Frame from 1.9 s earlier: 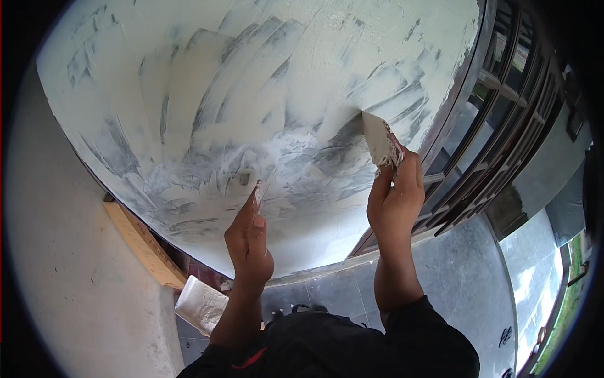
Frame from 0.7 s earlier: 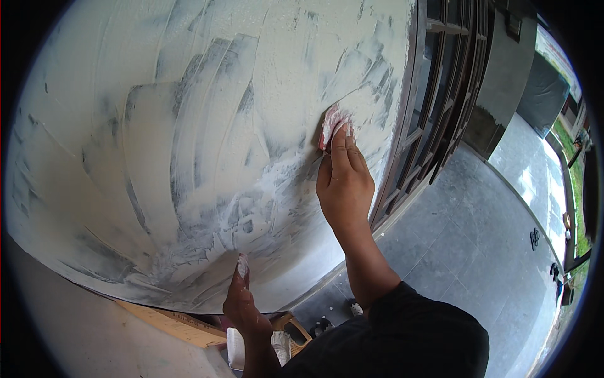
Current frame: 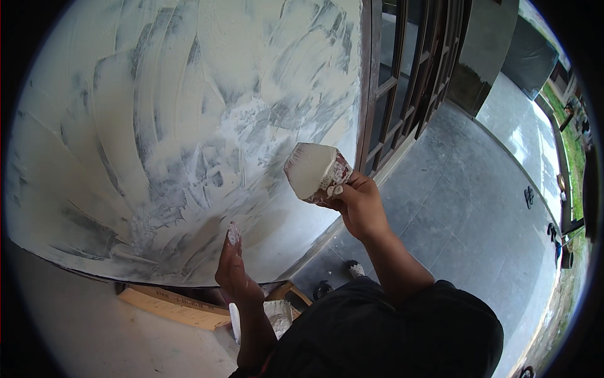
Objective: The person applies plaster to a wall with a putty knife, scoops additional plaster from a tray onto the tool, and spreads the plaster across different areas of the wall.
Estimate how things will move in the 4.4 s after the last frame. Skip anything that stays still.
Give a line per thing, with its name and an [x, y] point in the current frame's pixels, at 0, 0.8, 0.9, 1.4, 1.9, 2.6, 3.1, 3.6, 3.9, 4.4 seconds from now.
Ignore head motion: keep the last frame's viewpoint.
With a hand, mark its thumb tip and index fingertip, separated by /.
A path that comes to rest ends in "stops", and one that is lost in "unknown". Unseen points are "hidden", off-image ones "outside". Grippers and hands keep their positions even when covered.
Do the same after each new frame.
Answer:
plaster-covered red putty knife: [317, 173] [316, 244] [317, 253] [289, 315] [278, 340] [284, 340] [290, 350] [291, 340] stops
left hand: [234, 259]/[232, 234] [250, 321]/[247, 312] [247, 325]/[245, 316] [230, 356]/[239, 347] [271, 362]/[284, 352] [263, 357]/[278, 343] stops
right hand: [332, 189]/[322, 174] [332, 250]/[320, 243] [332, 257]/[320, 250] [299, 320]/[292, 316] [285, 344]/[278, 340] [292, 347]/[285, 342] [299, 357]/[292, 354] [295, 338]/[291, 335] stops

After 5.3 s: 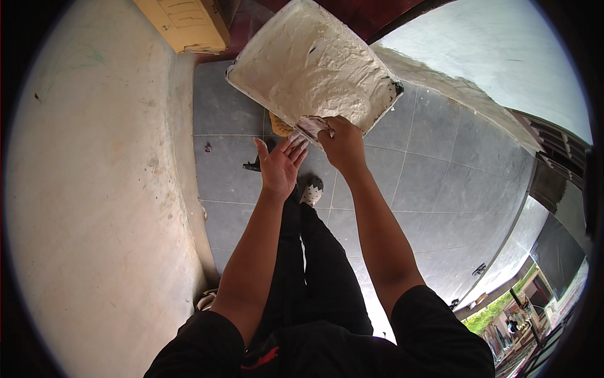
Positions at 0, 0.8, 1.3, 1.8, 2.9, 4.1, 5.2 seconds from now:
plaster-covered red putty knife: [314, 128] [335, 141] [336, 140] [339, 137] [323, 144] [337, 141] [346, 135]
right hand: [326, 130]/[327, 125] [346, 143]/[351, 142] [349, 141]/[352, 137] [357, 147]/[356, 130] [324, 167]/[321, 157] [348, 148]/[347, 136] [360, 137]/[361, 131]

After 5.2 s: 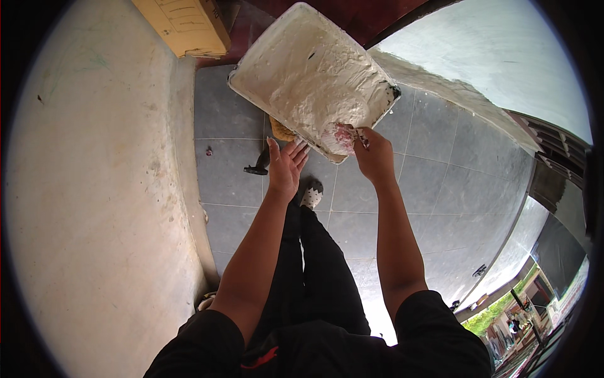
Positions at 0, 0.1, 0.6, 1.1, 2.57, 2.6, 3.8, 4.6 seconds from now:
plaster-covered red putty knife: [344, 138] [341, 138] [329, 132] [340, 138] [498, 156] [507, 162] hidden hidden
right hand: [358, 140]/[359, 134] [354, 141]/[355, 135] [344, 135]/[342, 128] [355, 138]/[354, 133] [497, 193]/[497, 153] [507, 198]/[510, 157] unknown

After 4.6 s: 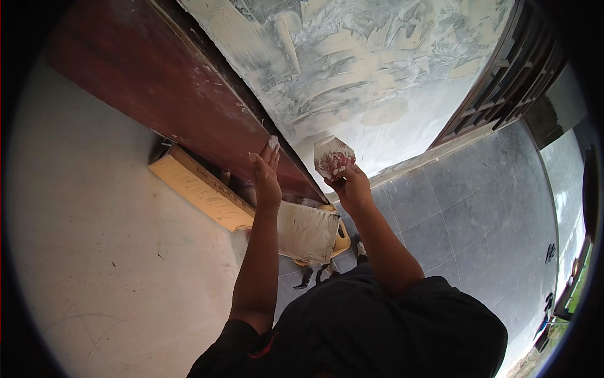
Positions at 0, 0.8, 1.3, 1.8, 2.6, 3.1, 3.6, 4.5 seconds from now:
plaster-covered red putty knife: [333, 158] [349, 143] [310, 160] [353, 141] [359, 130] [315, 135] [292, 158] [298, 159]
left hand: [249, 155]/[270, 140] [242, 142]/[272, 131] [235, 136]/[267, 129] [239, 134]/[271, 129] stops
right hand: [339, 169]/[332, 157] [341, 159]/[350, 147] [307, 180]/[320, 164] [330, 158]/[346, 145] [333, 145]/[348, 134] [307, 150]/[323, 136] [289, 174]/[302, 159] [292, 173]/[307, 156]

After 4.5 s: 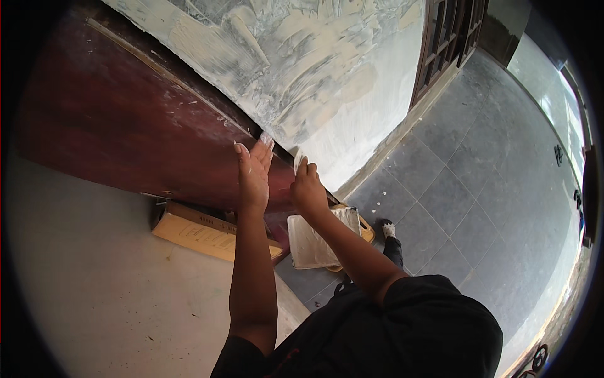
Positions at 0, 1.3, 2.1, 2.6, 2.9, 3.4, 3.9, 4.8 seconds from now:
plaster-covered red putty knife: [299, 161] [313, 160] [293, 153] [319, 148] [281, 170] [304, 170] [330, 141] [339, 190]
left hand: [232, 146]/[264, 139] [229, 146]/[264, 137] [211, 141]/[247, 126] [214, 138]/[250, 125] [216, 139]/[252, 125] unknown
right hand: [298, 176]/[307, 154] [308, 181]/[319, 160] [291, 170]/[306, 144] [311, 164]/[330, 141] [282, 188]/[293, 162] [296, 190]/[313, 166] [318, 157]/[337, 139] [350, 189]/[339, 182]

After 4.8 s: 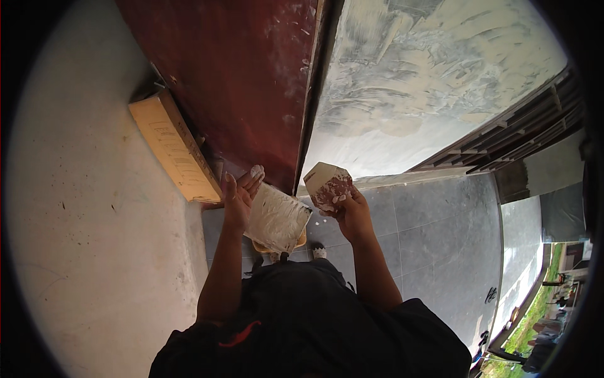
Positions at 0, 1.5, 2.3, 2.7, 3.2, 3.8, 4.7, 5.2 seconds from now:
plaster-covered red putty knife: [327, 186] [287, 242] [286, 242] [288, 242] [287, 243] [291, 224] [351, 159] [374, 173]
left hand: [225, 175]/[256, 167] [261, 258]/[276, 252] stops
right hand: [338, 192]/[332, 180] [292, 239]/[291, 237] [291, 237]/[291, 238] [292, 238]/[291, 236] [292, 239]/[291, 238] [298, 222]/[291, 221] [357, 170]/[354, 162] [377, 184]/[375, 177]

